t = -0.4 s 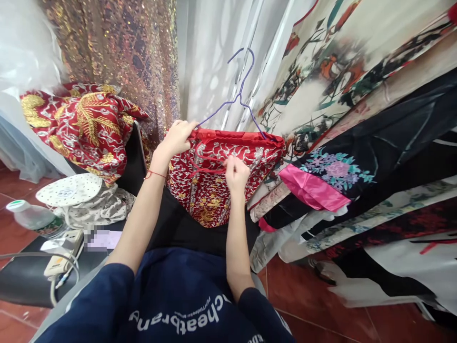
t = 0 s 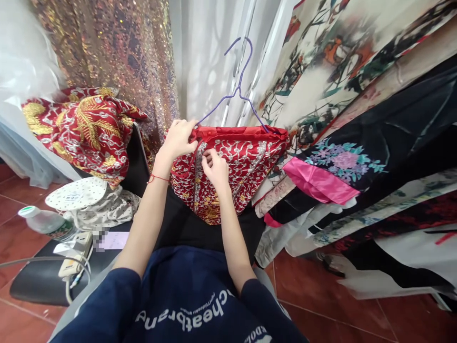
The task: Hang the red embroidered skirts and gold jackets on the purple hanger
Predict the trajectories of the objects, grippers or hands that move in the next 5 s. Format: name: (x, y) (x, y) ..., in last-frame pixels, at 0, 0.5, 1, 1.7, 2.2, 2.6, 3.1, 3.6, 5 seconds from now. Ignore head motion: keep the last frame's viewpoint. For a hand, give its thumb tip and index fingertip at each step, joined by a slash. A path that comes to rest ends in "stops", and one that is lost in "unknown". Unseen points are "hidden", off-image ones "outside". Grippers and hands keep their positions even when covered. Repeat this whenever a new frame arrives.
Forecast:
left hand: (196, 142)/(199, 127) (197, 142)/(200, 128) (202, 140)/(200, 129) (206, 124)/(199, 135) (210, 130)/(198, 135) (210, 131)/(198, 134) (211, 130)/(197, 134) (211, 126)/(200, 135) (202, 132)/(200, 132)
right hand: (202, 158)/(202, 159) (226, 166)/(228, 174) (220, 179)/(219, 175) (199, 143)/(201, 145) unknown

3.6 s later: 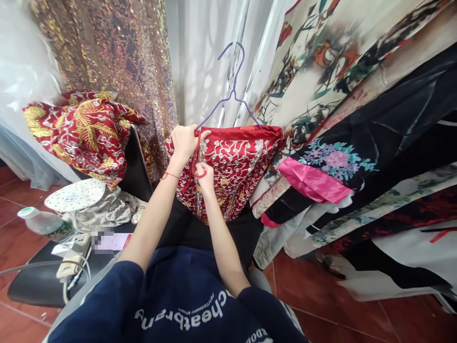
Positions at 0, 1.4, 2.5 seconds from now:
left hand: (206, 127)/(196, 136) (197, 133)/(195, 133) (161, 123)/(171, 120)
right hand: (195, 164)/(196, 172) (255, 134)/(260, 134) (256, 143)/(255, 151)

